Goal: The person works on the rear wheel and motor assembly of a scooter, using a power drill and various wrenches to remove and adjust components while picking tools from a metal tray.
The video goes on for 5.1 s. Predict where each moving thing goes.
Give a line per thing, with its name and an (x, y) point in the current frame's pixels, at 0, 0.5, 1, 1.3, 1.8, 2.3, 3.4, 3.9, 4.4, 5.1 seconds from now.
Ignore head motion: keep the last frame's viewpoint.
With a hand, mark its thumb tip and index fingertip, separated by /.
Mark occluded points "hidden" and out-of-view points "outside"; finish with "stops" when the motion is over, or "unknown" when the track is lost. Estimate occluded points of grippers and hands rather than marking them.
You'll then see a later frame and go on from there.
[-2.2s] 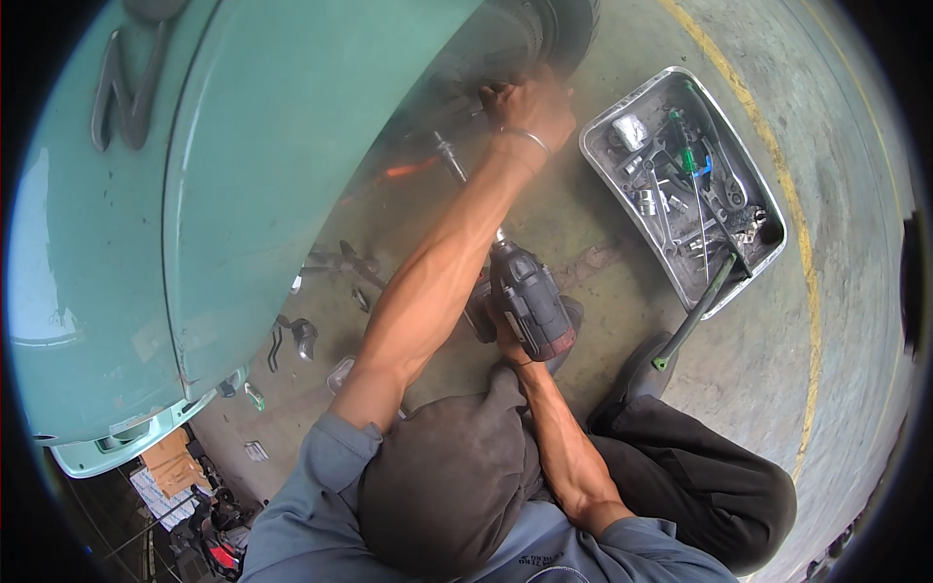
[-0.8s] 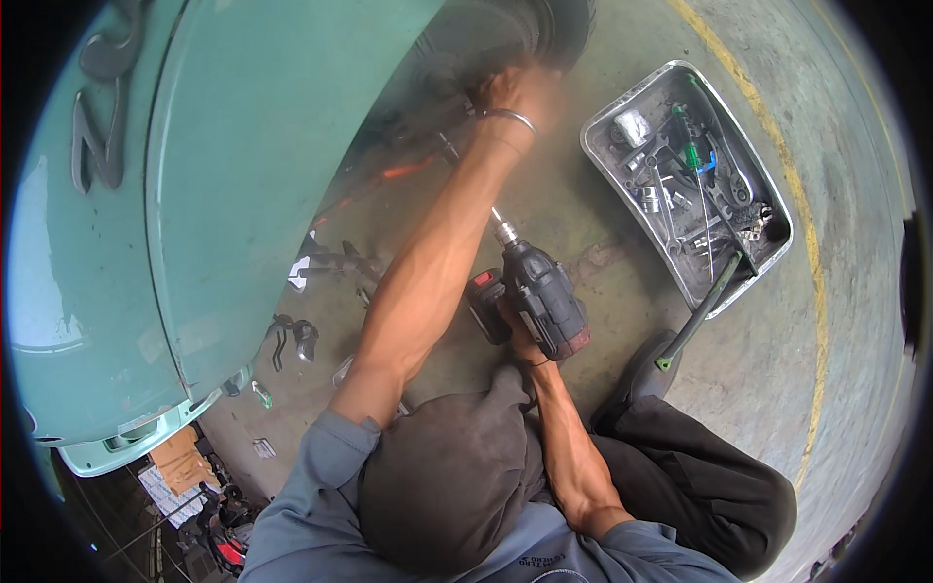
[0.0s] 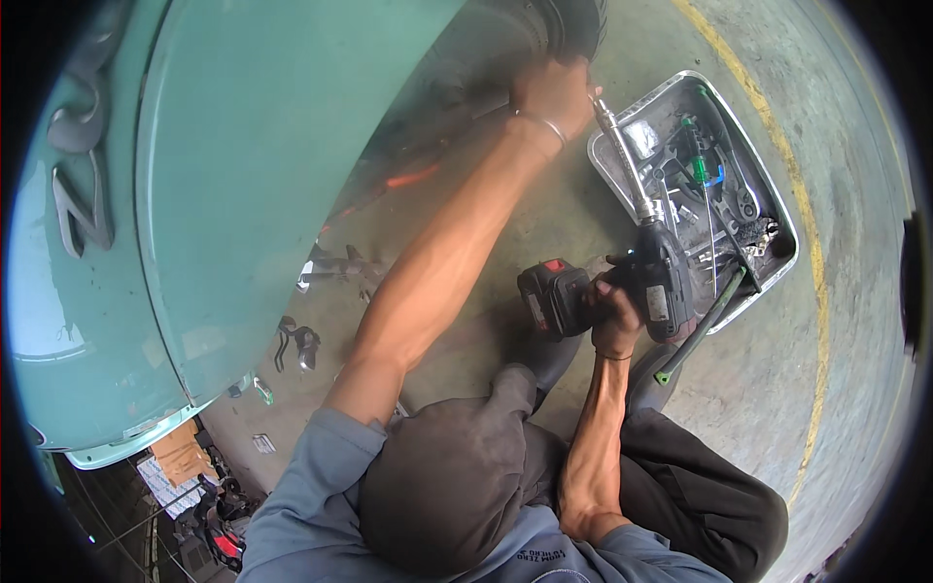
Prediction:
black and red cordless impact wrench: (653, 284) (641, 276) (588, 283) (621, 278) (613, 275) (615, 274) (623, 275) (623, 273) (619, 273) (613, 276)
chrome socket extension bar: (621, 153) (615, 143) (556, 154) (597, 145) (586, 144) (589, 145) (598, 145) (593, 143) (588, 143) (584, 134)
left hand: (596, 90)/(575, 77) (586, 224)/(603, 196) (535, 275)/(529, 254) (448, 163)/(463, 167) (435, 139)/(447, 150) (459, 157)/(468, 157) (394, 311)/(377, 326) (376, 300)/(353, 305) (385, 281)/(364, 275) (359, 289)/(347, 286)
right hand: (605, 289)/(610, 258) (607, 259)/(624, 237) (577, 270)/(595, 253) (589, 265)/(608, 252) (592, 265)/(608, 249) (595, 262)/(613, 248) (592, 263)/(616, 243) (597, 262)/(618, 242) (593, 261)/(614, 240) (584, 265)/(608, 248)

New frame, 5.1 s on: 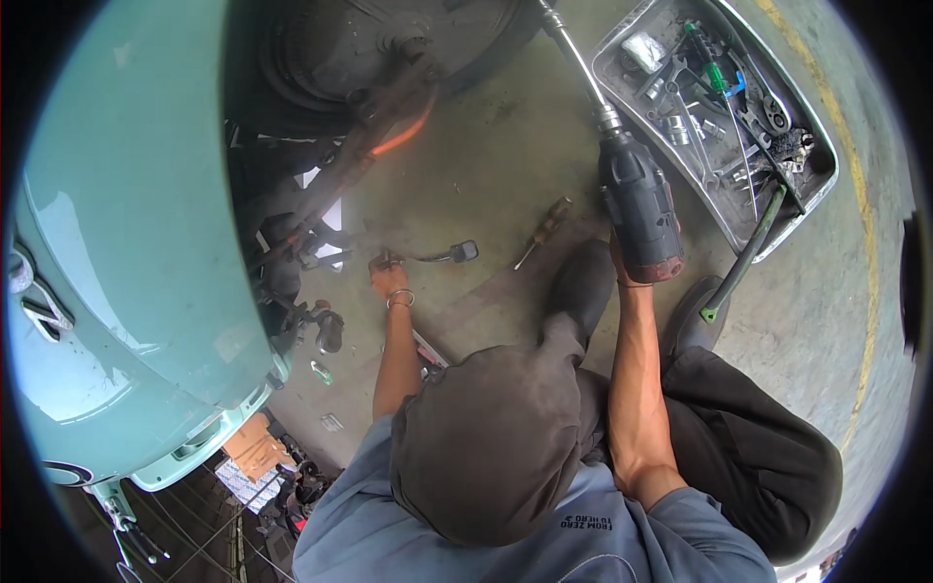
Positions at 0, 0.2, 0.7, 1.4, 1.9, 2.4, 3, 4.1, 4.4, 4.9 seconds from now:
black and red cordless impact wrench: (639, 207) (614, 216) (577, 210) (805, 198) (771, 88) (791, 94) (798, 114) (800, 125) stops
chrome socket extension bar: (577, 58) (548, 71) (493, 110) (543, 60) (651, 112) stops
brown-handled screwdriver: (545, 230) (545, 230) (545, 230) (545, 230) (545, 230) (553, 211) hidden hidden hidden hidden
large ratchet wrench with dark grip: (758, 85) (758, 85) (758, 85) (758, 85) (758, 85) (758, 85) (758, 85) (727, 66) (716, 67) (716, 67)
green-handled screwdriver: (716, 77) (716, 77) (716, 77) (716, 77) (716, 77) (716, 77) (716, 77) (716, 77) (716, 77) (747, 109)
left hand: (391, 258)/(379, 258) (411, 266)/(401, 267) (496, 82)/(504, 97) (561, 60)/(560, 69) (661, 107)/(663, 93) (555, 225)/(547, 197) (676, 53)/(670, 36) (680, 62)/(673, 40) (675, 59)/(666, 35) (683, 50)/(679, 25)
right hand: (606, 198)/(628, 177) (602, 199)/(619, 177) (585, 229)/(588, 193) (758, 205)/(776, 186) (776, 124)/(787, 115) (792, 120)/(803, 114) (799, 122)/(806, 122) (733, 129)/(746, 120) (714, 144)/(722, 129) (744, 180)/(754, 171)

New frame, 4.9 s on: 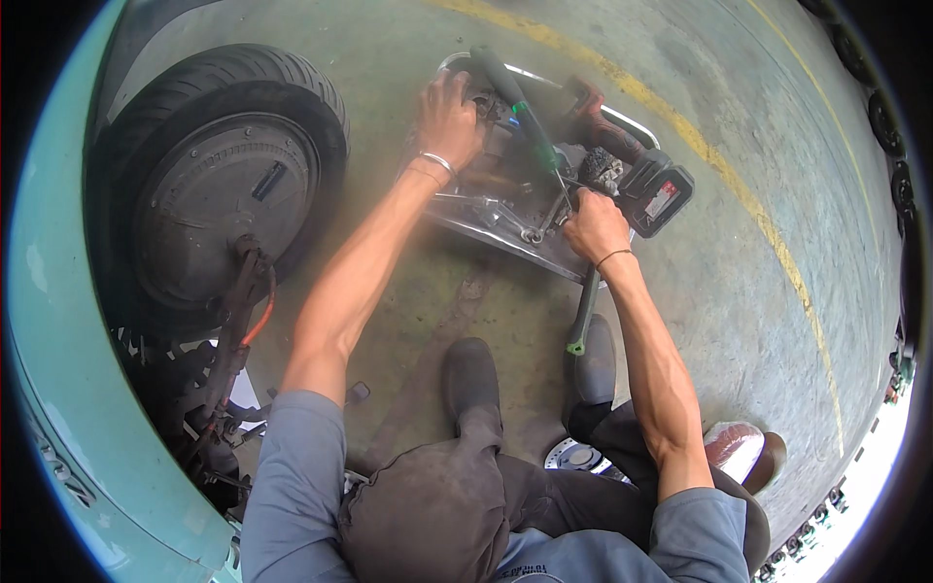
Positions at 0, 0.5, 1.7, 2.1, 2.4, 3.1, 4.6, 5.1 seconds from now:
dark green-handled pliers: hidden hidden (304, 390) (297, 385) (295, 388) (308, 427) (266, 445) (263, 440)
green-handled screwdriver: (545, 153) (500, 183) stops
left hand: (478, 128)/(468, 105) (464, 80)/(460, 53) (298, 420)/(288, 409) (290, 416)/(286, 406) (285, 425)/(277, 415) (265, 451)/(268, 433) (283, 496)/(294, 473) (282, 506)/(284, 473)
right hand: (573, 216)/(582, 201) (547, 171)/(556, 154) (279, 390)/(297, 400) (269, 380)/(279, 396) (270, 376)/(281, 395) (293, 437)/(306, 444) (253, 449)/(274, 460) (249, 450)/(258, 454)

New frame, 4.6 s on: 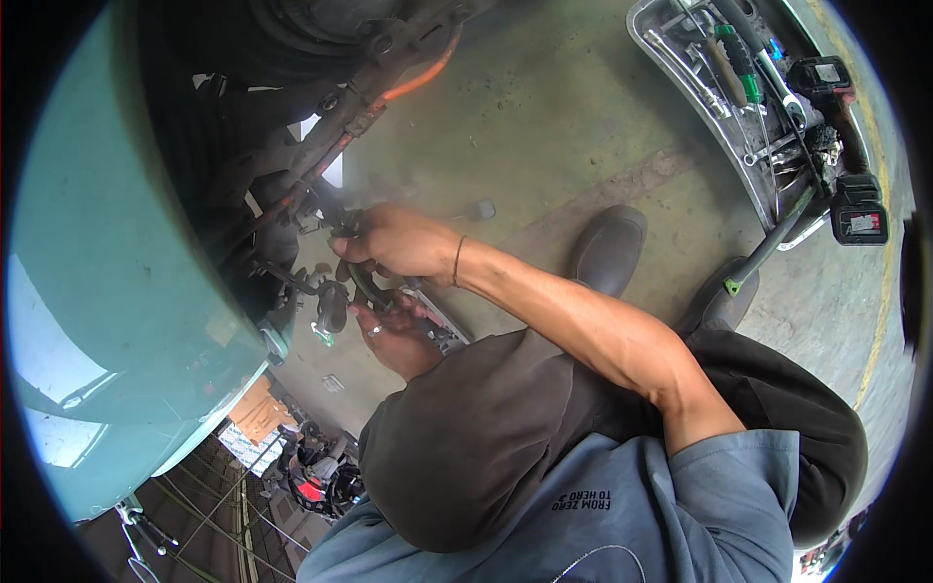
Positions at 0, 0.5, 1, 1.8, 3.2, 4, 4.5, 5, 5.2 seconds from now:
black and red cordless impact wrench: (838, 117) (838, 117) (838, 117) (838, 117) (838, 117) (832, 105) (847, 110) (516, 214) (490, 229)
dark green-handled pliers: (350, 240) (350, 234) (354, 217) (354, 210) (575, 72) (737, 128) stops
left hand: (347, 309)/(369, 282) (341, 323)/(357, 280) (342, 312)/(366, 276) (387, 276)/(394, 262) (405, 260)/(424, 247) (470, 194)/(487, 187) (507, 190)/(525, 184) (460, 154)/(492, 130) (461, 180)/(481, 156)
right hand: (334, 244)/(355, 263) (329, 243)/(337, 250) (361, 252)/(362, 249) (355, 230)/(367, 226) (585, 103)/(587, 81) (819, 102)/(830, 97) (827, 133)/(832, 95) (536, 255)/(545, 170) (557, 258)/(530, 205)

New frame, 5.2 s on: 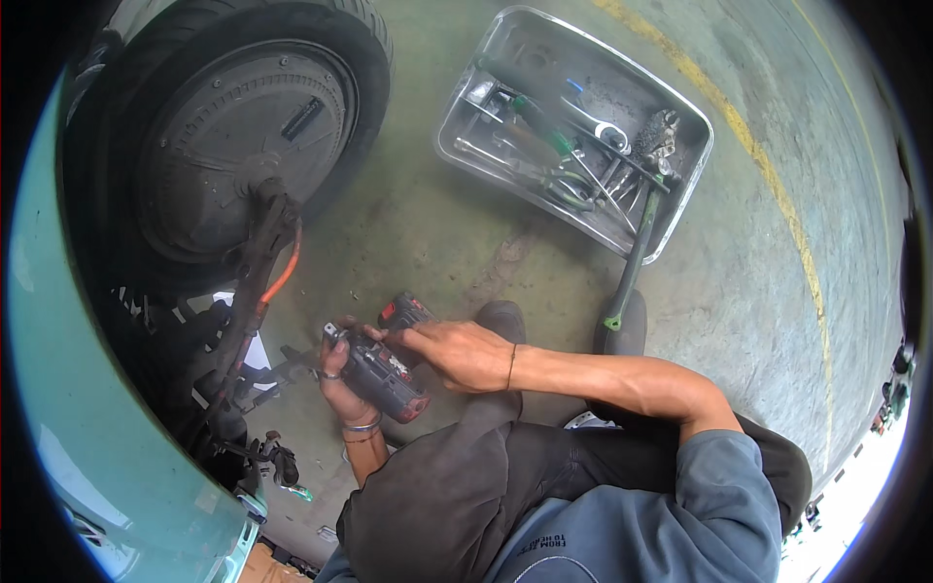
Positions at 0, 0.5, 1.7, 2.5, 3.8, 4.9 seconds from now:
chrome socket extension bar: (496, 159) (496, 159) (496, 159) (496, 159) (494, 371) (387, 394)
left hand: (340, 344)/(352, 317) (341, 345)/(338, 328) (402, 397)/(365, 356) (401, 397)/(364, 356) (519, 386)/(499, 354) (408, 406)/(403, 392)
right hand: (444, 373)/(404, 341) (553, 190)/(545, 169) (562, 141)/(528, 111) (534, 174)/(533, 163) (522, 360)/(529, 346) (192, 58)/(158, 7)

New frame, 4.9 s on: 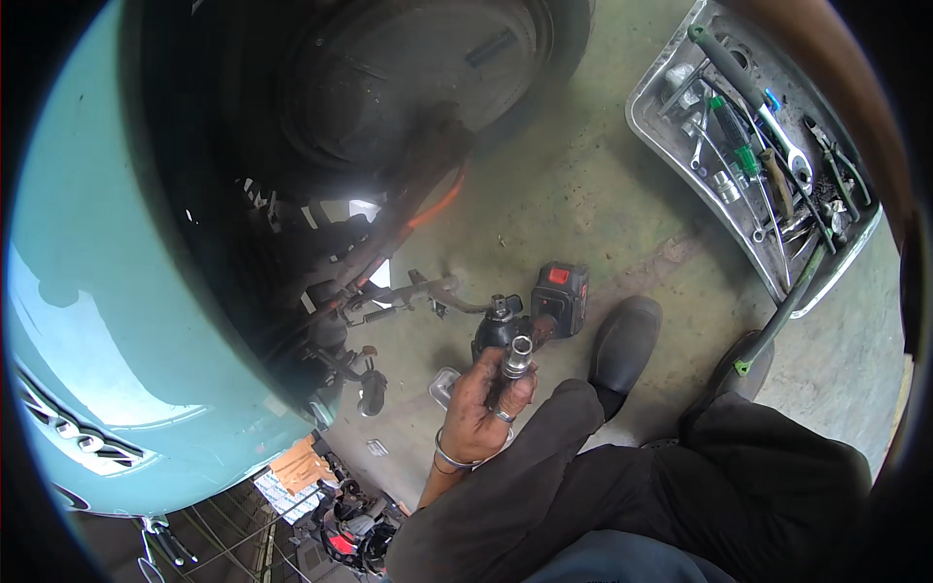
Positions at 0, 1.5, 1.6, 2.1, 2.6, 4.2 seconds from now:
chrome socket extension bar: (515, 367) (456, 384) (443, 391) (450, 387) (461, 368) (483, 331)
left hand: (527, 381)/(526, 364) (473, 389)/(479, 377) (460, 394)/(469, 384) (467, 391)/(473, 381) (473, 373)/(482, 363) (494, 341)/(501, 330)
right hand: outside outside outside outside outside (838, 208)/(844, 193)

